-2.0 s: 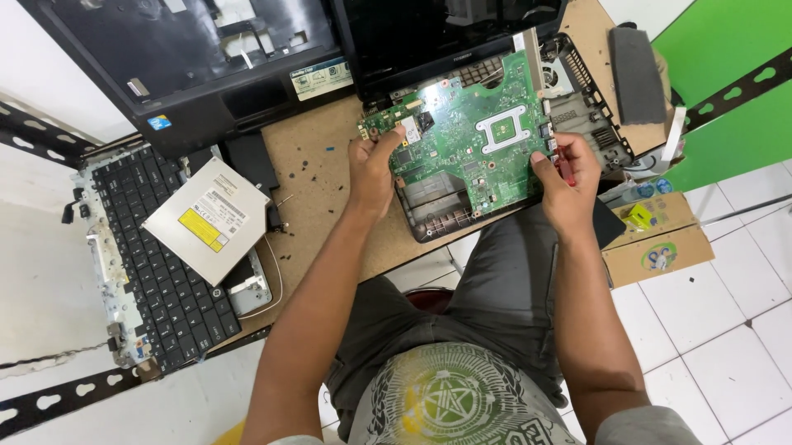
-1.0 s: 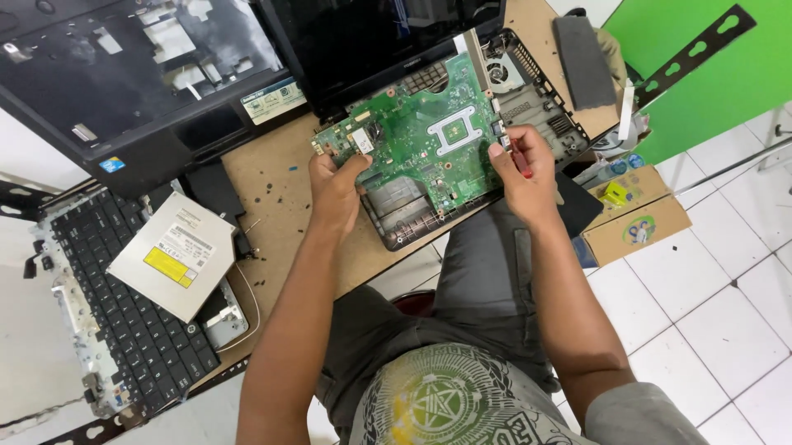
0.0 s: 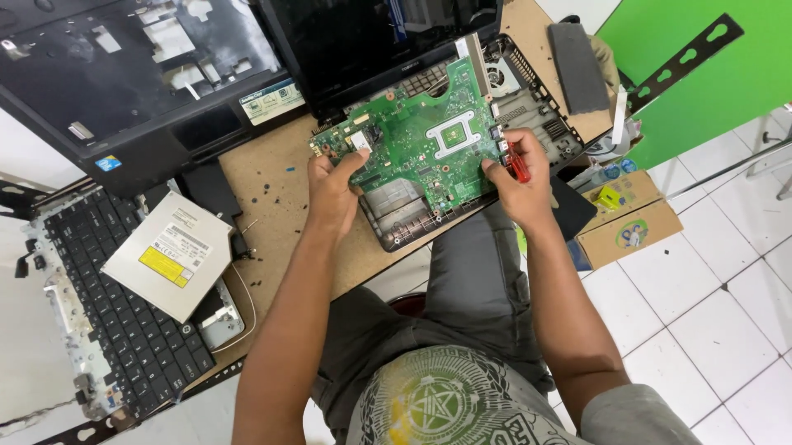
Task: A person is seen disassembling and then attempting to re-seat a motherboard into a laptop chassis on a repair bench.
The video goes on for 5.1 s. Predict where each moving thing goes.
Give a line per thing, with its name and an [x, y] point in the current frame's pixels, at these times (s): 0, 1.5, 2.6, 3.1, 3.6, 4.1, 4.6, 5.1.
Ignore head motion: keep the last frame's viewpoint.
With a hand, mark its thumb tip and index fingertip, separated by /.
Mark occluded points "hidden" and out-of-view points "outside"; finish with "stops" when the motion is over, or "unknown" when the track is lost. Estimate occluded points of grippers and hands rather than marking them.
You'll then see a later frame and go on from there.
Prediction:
green laptop motherboard: [420, 138] [429, 138] [499, 122] [511, 116] [506, 119] [507, 121] [500, 115] [500, 115]
red-handled screwdriver: [517, 166] [529, 157] [584, 130] [595, 130] [591, 136] [596, 138] [586, 141] [583, 141]
left hand: [368, 150]/[337, 161] [364, 151]/[343, 166] [463, 185]/[431, 93] [471, 160]/[443, 86] [465, 163]/[451, 105] [467, 162]/[453, 109] [465, 159]/[450, 111] [465, 153]/[452, 107]
right hand: [489, 158]/[501, 142] [502, 137]/[505, 136] [561, 115]/[559, 121] [575, 120]/[573, 117] [577, 114]/[574, 110] [579, 120]/[576, 110] [569, 127]/[565, 116] [567, 128]/[566, 115]

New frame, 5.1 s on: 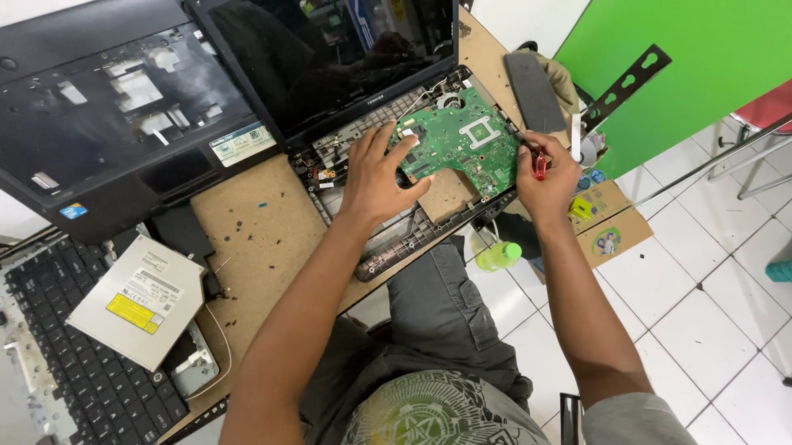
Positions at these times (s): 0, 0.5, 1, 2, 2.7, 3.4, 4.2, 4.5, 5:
green laptop motherboard: [460, 142] [460, 144] [439, 134] [439, 128] [449, 131] [456, 101] [409, 62] [406, 60] [395, 53]
red-handled screwdriver: [540, 162] [534, 160] [477, 143] [467, 151] [511, 141] [551, 131] hidden hidden hidden
left hand: [430, 179]/[414, 137] [429, 180]/[414, 141] [433, 175]/[410, 134] [376, 150]/[370, 123] [438, 177]/[422, 97] [416, 160]/[382, 96] [397, 132]/[343, 98] [395, 129]/[344, 100] [387, 127]/[337, 99]
right hand: [524, 151]/[521, 139] [524, 153]/[514, 141] [448, 155]/[447, 128] [452, 156]/[456, 148] [445, 162]/[458, 149] [554, 98]/[549, 84] [445, 131]/[450, 118] [423, 144]/[421, 128] [411, 141]/[412, 128]

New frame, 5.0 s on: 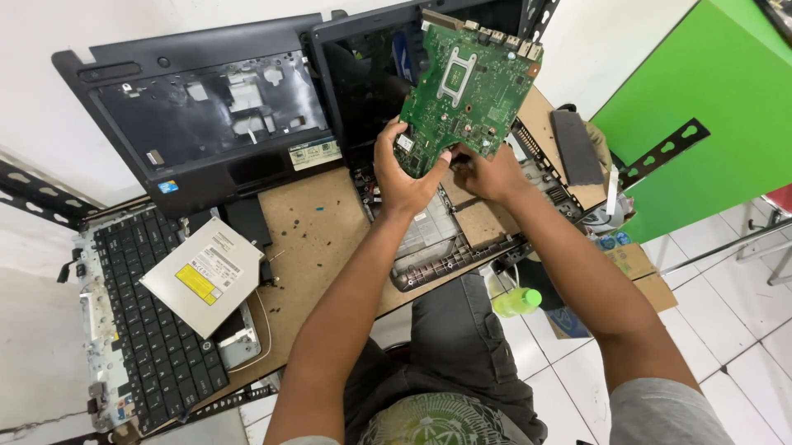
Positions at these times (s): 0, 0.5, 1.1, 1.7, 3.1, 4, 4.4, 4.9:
green laptop motherboard: [463, 94] [463, 97] [462, 94] [470, 97] [498, 131] [506, 198] [502, 196] [492, 194]
red-handled screwdriver: hidden hidden hidden hidden hidden [561, 145] [542, 140] hidden
left hand: [445, 154]/[406, 125] [444, 156]/[406, 129] [442, 154]/[404, 128] [447, 155]/[407, 124] [467, 180]/[430, 132] [479, 224]/[465, 175] [478, 221]/[463, 171] [481, 217]/[464, 166]
right hand: [457, 172]/[460, 161] [468, 148]/[469, 148] [470, 177]/[468, 164] [448, 183]/[456, 186] [508, 136]/[504, 135] [550, 155]/[547, 145] [526, 157]/[520, 152] [488, 156]/[477, 149]

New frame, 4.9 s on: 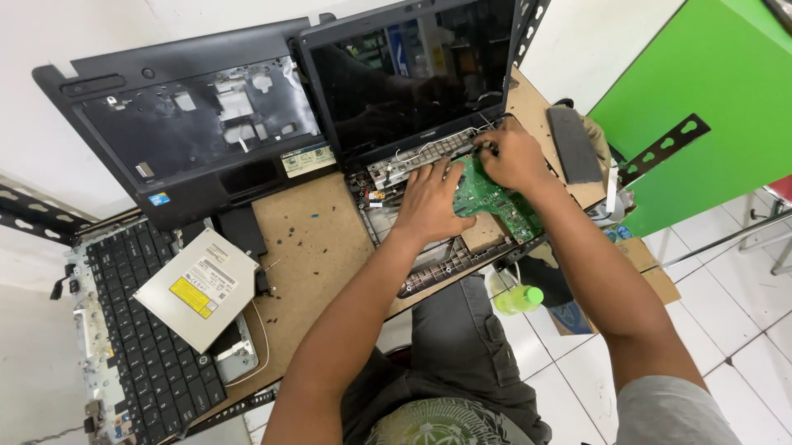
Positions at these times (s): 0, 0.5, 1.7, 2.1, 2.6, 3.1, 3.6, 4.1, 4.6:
red-handled screwdriver: hidden hidden hidden [552, 143] [549, 143] [546, 144] [548, 146] [545, 142] [535, 118]
right hand: [486, 154]/[476, 146] [484, 151]/[475, 146] [519, 154]/[518, 149] [542, 159]/[536, 152] [539, 155]/[534, 146] [534, 155]/[528, 145] [536, 157]/[529, 149] [536, 153]/[528, 144] [516, 127]/[522, 136]

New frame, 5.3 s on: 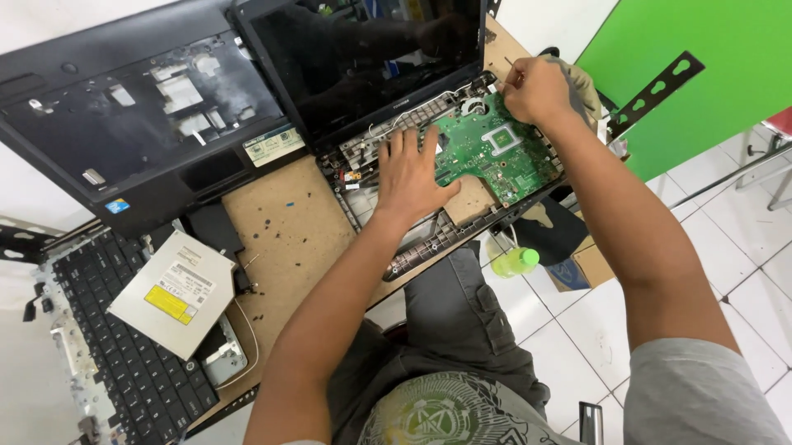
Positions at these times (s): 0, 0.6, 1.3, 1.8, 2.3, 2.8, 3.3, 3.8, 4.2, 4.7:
red-handled screwdriver: [512, 68] [516, 68] [520, 67] [513, 67] [480, 72] [467, 73] [456, 78] [452, 87] [455, 87] [458, 83]
right hand: [499, 88]/[507, 94] [499, 85]/[507, 95] [512, 89]/[509, 96] [501, 86]/[510, 96] [461, 89]/[497, 109] [446, 97]/[458, 115] [434, 89]/[450, 109] [440, 98]/[458, 118] [448, 104]/[461, 115] [452, 95]/[472, 119]

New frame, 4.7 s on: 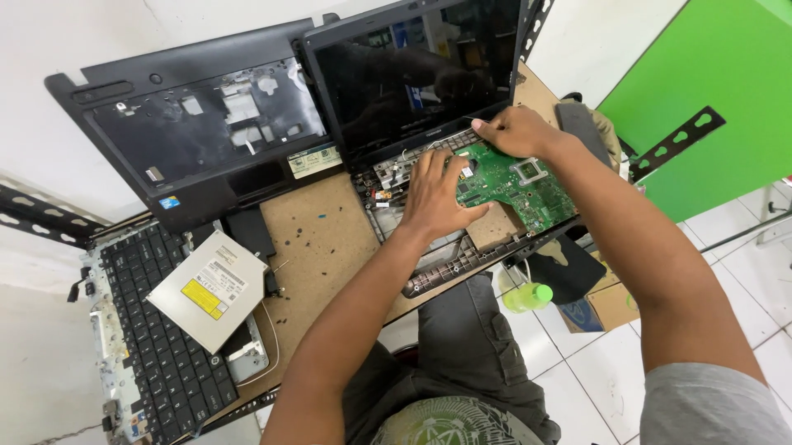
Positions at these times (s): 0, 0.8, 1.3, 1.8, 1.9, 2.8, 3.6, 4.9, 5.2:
red-handled screwdriver: [490, 117] [497, 110] [494, 116] [499, 101] [502, 98] [517, 111] [541, 110] hidden hidden
right hand: [483, 128]/[499, 151] [490, 123]/[495, 138] [494, 141]/[490, 140] [498, 126]/[495, 126] [501, 121]/[498, 123] [505, 123]/[505, 122] [530, 128]/[534, 128] [526, 122]/[531, 135] [524, 124]/[531, 135]

